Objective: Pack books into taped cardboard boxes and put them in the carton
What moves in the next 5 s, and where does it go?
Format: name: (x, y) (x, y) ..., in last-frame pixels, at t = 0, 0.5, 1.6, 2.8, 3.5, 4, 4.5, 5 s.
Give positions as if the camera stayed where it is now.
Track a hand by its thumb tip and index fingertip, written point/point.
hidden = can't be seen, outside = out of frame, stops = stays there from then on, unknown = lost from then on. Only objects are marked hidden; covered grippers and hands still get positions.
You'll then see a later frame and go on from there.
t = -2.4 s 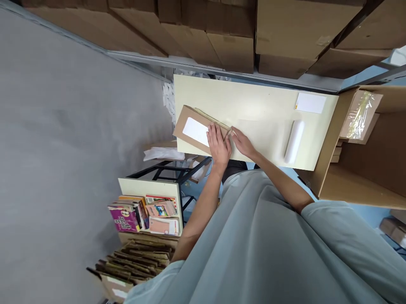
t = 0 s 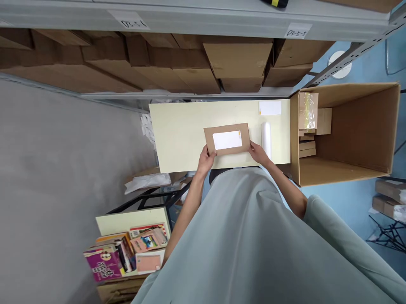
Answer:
white adhesive label with yellow mark: (270, 108) (270, 108) (270, 108) (270, 108) (270, 108) (270, 106) (275, 102) (291, 103)
left hand: (215, 149)/(213, 142) (212, 152)/(212, 146) (218, 149)/(214, 143) (209, 139)/(201, 129) (259, 117)/(260, 113) (259, 110)/(258, 110) (269, 118)/(274, 109) (271, 116)/(277, 109)
right hand: (247, 147)/(244, 141) (253, 145)/(248, 138) (240, 157)/(234, 147) (246, 130)/(245, 127) (273, 113)/(276, 108) (273, 113)/(276, 108) (271, 98)/(270, 100) (296, 104)/(290, 109)

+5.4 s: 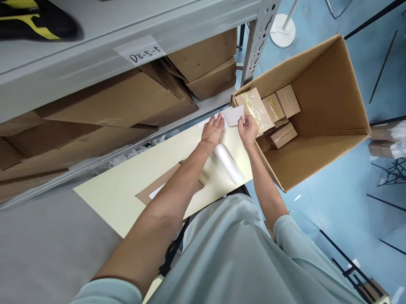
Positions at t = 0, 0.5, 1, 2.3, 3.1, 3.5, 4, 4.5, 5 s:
white adhesive label with yellow mark: (233, 117) (244, 112) (241, 140) outside outside outside outside outside outside
left hand: (221, 131)/(227, 120) (219, 131)/(224, 119) (229, 146)/(225, 134) outside/(161, 280) outside outside/(142, 299) outside (63, 279)/(64, 280) outside/(28, 299)
right hand: (241, 114)/(239, 118) (254, 114)/(249, 116) (238, 137)/(235, 138) (142, 253)/(156, 217) (148, 255)/(163, 218) outside/(137, 303) outside outside outside

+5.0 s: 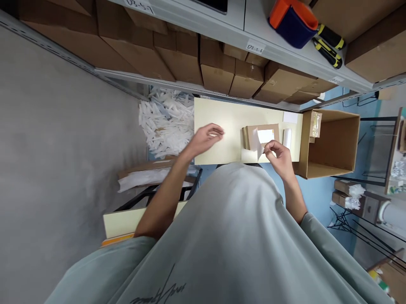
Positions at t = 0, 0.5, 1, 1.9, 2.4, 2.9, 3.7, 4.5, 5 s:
white adhesive label with yellow mark: (258, 143) (248, 143) (274, 145) (275, 138) (280, 138) (275, 132) (275, 131) (268, 138) (262, 134)
white label backing paper: hidden (225, 135) (89, 68) hidden hidden hidden hidden hidden hidden
left hand: (221, 137)/(222, 133) (225, 136)/(220, 138) (150, 71)/(154, 79) (280, 139)/(272, 142) (285, 144)/(277, 146) (284, 134)/(273, 139) (261, 138)/(256, 135) (258, 137)/(255, 138) (254, 134)/(251, 135)
right hand: (265, 152)/(265, 153) (265, 150)/(265, 152) (281, 150)/(280, 151) (281, 152)/(278, 155) (290, 136)/(286, 138) (285, 142)/(282, 145) (284, 143)/(282, 147) (283, 134)/(283, 137) (272, 129)/(274, 131)

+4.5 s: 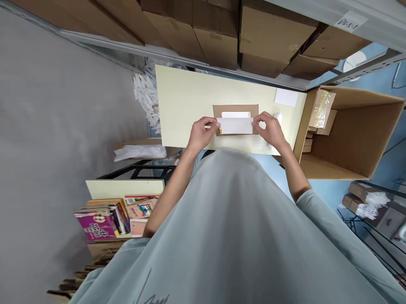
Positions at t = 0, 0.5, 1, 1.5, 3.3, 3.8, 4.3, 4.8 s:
left hand: (219, 123)/(217, 125) (224, 118)/(220, 119) (223, 119)/(220, 119) (223, 120)/(220, 120) (227, 118)/(220, 106) (235, 126)/(230, 112) (236, 125)/(231, 112) (222, 138)/(211, 124)
right hand: (253, 122)/(254, 126) (248, 114)/(251, 117) (248, 115)/(251, 118) (247, 115)/(250, 119) (237, 124)/(236, 116) (241, 121)/(243, 109) (243, 123)/(244, 111) (256, 135)/(259, 127)

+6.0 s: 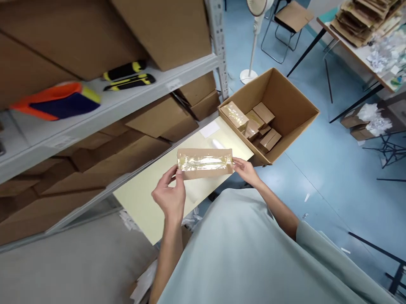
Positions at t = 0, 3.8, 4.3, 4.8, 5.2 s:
small taped cardboard box: (205, 163) (241, 121) stops
left hand: (180, 171)/(178, 165) (250, 129)/(245, 129) (252, 131)/(245, 127) (250, 132)/(245, 130) (251, 135)/(243, 135)

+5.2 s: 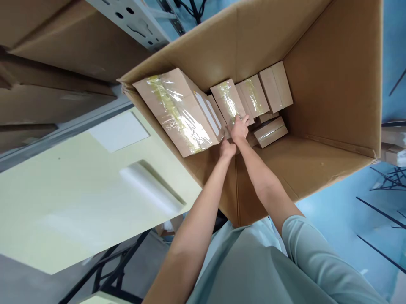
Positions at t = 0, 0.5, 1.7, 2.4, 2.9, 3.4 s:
small taped cardboard box: (229, 103) (245, 107) (245, 107) hidden hidden hidden
left hand: (236, 143)/(226, 135) (233, 169)/(232, 154) outside outside outside outside
right hand: (226, 124)/(234, 116) (236, 139)/(243, 132) unknown

